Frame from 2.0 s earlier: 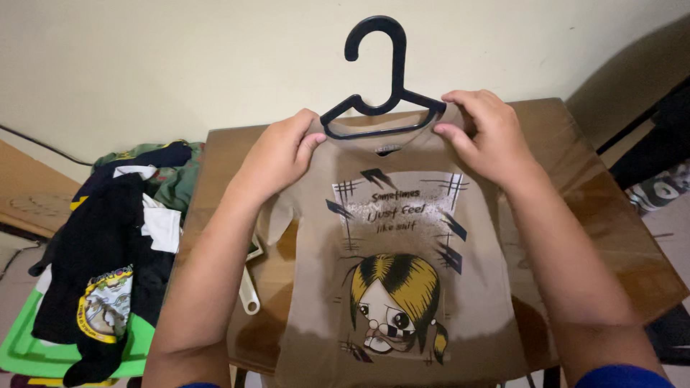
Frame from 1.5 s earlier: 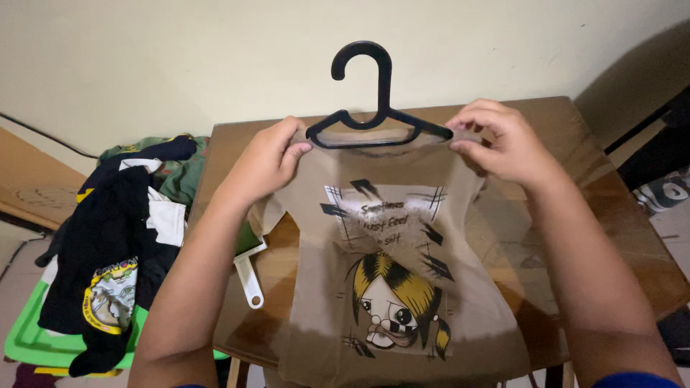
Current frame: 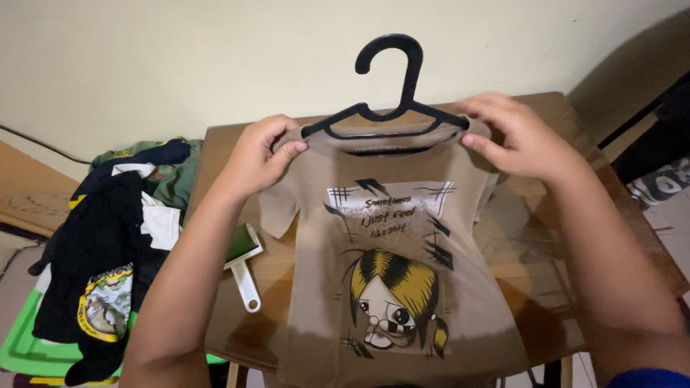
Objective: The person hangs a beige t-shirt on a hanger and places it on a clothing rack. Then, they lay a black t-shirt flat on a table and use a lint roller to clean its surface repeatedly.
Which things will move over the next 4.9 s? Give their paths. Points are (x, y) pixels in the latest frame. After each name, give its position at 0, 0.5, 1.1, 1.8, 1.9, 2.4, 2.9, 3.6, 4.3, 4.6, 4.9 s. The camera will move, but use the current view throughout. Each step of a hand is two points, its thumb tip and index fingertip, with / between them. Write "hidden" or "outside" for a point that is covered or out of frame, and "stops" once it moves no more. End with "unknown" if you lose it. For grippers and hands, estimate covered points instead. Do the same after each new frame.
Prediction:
beige printed t-shirt: (390, 253) (393, 255) (460, 261) outside outside outside outside outside outside stops
black plastic hanger: (405, 105) (437, 99) (628, 74) outside outside hidden hidden hidden hidden hidden hidden
black and white patterned shirt: (660, 183) (660, 183) (660, 183) (660, 183) (660, 183) (660, 183) outside outside outside outside outside
left hand: (305, 145)/(298, 141) (316, 134)/(306, 127) (455, 113)/(448, 62) outside outside outside outside outside (578, 72)/(619, 26) (376, 211)/(380, 187) (322, 301)/(318, 276)
right hand: (469, 138)/(462, 114) (497, 154)/(497, 165) outside/(641, 200) outside outside outside outside outside outside (418, 229)/(425, 186) (375, 278)/(376, 246)

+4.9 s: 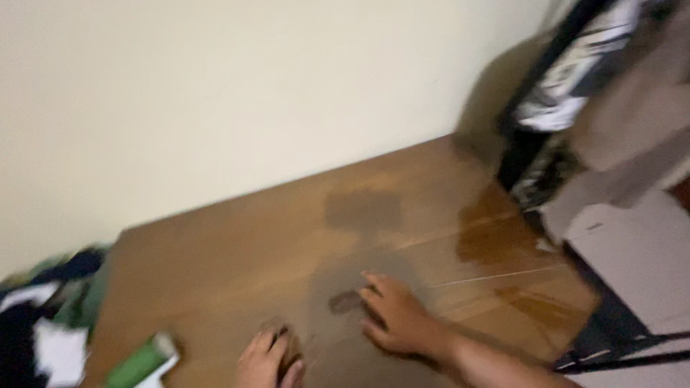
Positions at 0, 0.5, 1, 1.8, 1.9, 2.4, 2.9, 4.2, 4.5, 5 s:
black t-shirt: (16, 345) (16, 345) (16, 345) outside outside outside (79, 299) (366, 237) (380, 228) (357, 236)
left hand: (295, 358)/(289, 329) (254, 346)/(239, 314) (189, 346)/(168, 339) outside outside outside outside (242, 224)/(239, 222) (273, 235)/(270, 236) (271, 217)/(264, 205)
right hand: (363, 325)/(360, 289) (310, 335)/(299, 291) (226, 350)/(220, 336) outside/(186, 373) outside/(178, 375) (73, 383)/(46, 343) (117, 239)/(102, 232) unknown

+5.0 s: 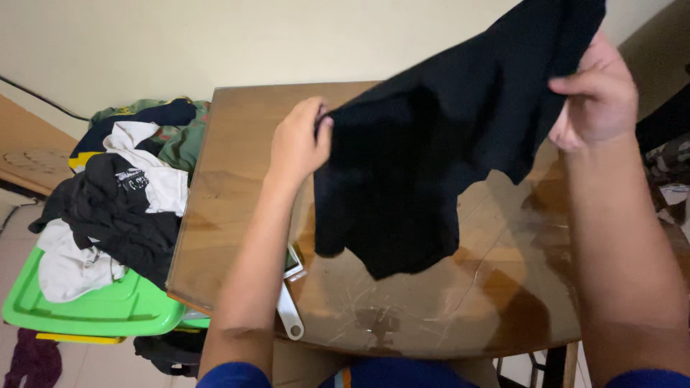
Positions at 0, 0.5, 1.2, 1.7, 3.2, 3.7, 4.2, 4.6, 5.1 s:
black t-shirt: (431, 145) (425, 168) (407, 158) (417, 148) (395, 177) (394, 181) (394, 175) (393, 175) (398, 171)
left hand: (334, 121)/(327, 107) (427, 107)/(426, 78) (375, 100)/(378, 86) (264, 45)/(244, 55) (318, 150)/(312, 113) (337, 131)/(327, 107) (313, 131)/(300, 106) (253, 147)/(254, 126) (283, 145)/(272, 129)
right hand: (556, 83)/(545, 22) (480, 103)/(472, 71) (465, 111)/(459, 94) (621, 78)/(630, 68) (492, 146)/(502, 126) (462, 115)/(470, 104) (474, 118)/(488, 101) (489, 150)/(518, 112) (494, 140)/(514, 123)

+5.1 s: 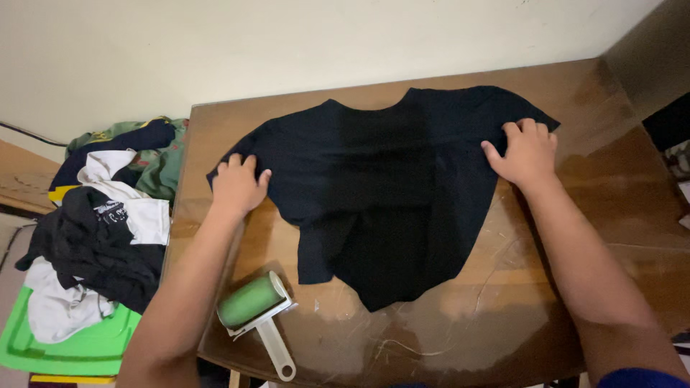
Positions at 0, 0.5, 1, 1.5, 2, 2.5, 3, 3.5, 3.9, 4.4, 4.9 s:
black t-shirt: (386, 189) (382, 191) (379, 188) (386, 188) (386, 183) (387, 187) (390, 193) (393, 221) stops
left hand: (265, 172)/(252, 156) (254, 166)/(240, 141) (324, 131)/(311, 109) (337, 208)/(316, 169) (336, 287)/(306, 247) (322, 273)/(311, 246) (280, 276)/(286, 254) (302, 369)/(309, 351) (311, 377)/(300, 362) (351, 308)/(332, 267) (339, 314)/(321, 271)
right hand: (485, 149)/(505, 129) (486, 158)/(519, 113) (417, 126)/(421, 104) (423, 219)/(426, 176) (468, 268)/(490, 233) (455, 283)/(452, 245) (527, 260)/(528, 253) (571, 268)/(538, 256) (538, 328)/(560, 296) (504, 284)/(507, 251) (521, 275)/(523, 239)

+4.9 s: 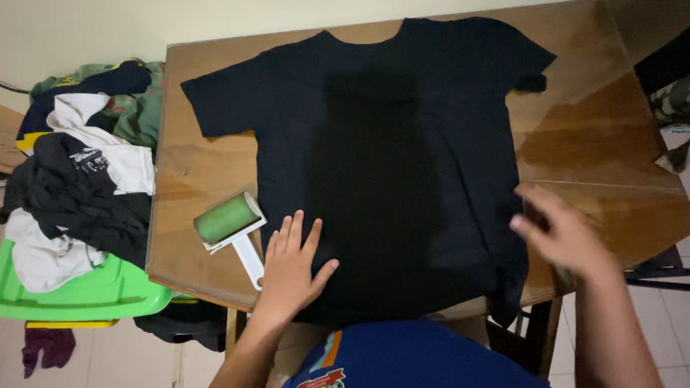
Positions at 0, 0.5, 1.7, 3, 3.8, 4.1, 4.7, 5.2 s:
left hand: (334, 259)/(315, 218) (271, 132)/(238, 101) (251, 111)/(237, 83) (283, 95)/(266, 64) (283, 99)/(267, 62) (285, 105)/(267, 64) (330, 217)/(314, 164) (318, 255)/(295, 210)
right hand: (513, 222)/(519, 187) (519, 88)/(552, 57) (533, 76)/(546, 67) (398, 63)/(411, 24) (430, 64)/(448, 29) (445, 60)/(458, 26) (457, 226)/(471, 181) (479, 243)/(490, 190)

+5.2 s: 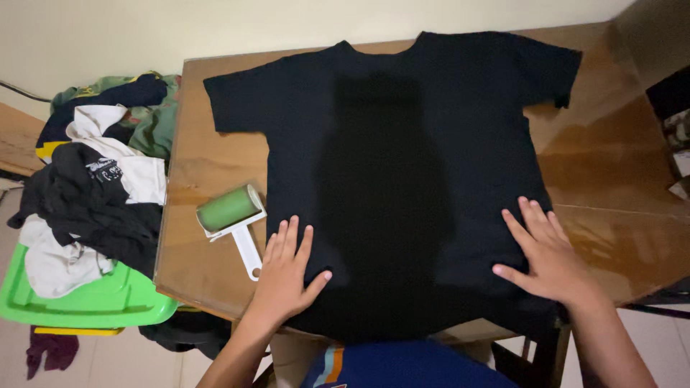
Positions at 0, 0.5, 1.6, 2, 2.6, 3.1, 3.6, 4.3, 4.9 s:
green and white lint roller: (234, 221) (234, 221) (234, 221) (234, 221) (217, 204) (197, 205) (201, 200) (217, 178) (206, 112)
left hand: (328, 273)/(307, 226) (333, 325)/(313, 262) (335, 343)/(311, 275) (326, 327)/(309, 272) (237, 198)/(183, 178) (235, 192)/(194, 174) (225, 190)/(197, 170) (220, 170)/(222, 158) (230, 129)/(218, 122)
right hand: (495, 266)/(507, 212) (466, 322)/(475, 263) (558, 342)/(536, 312) (591, 347)/(571, 321) (324, 265)/(293, 266) (255, 237)/(239, 236) (269, 228)/(239, 231) (253, 219)/(237, 210) (249, 124)/(237, 116)

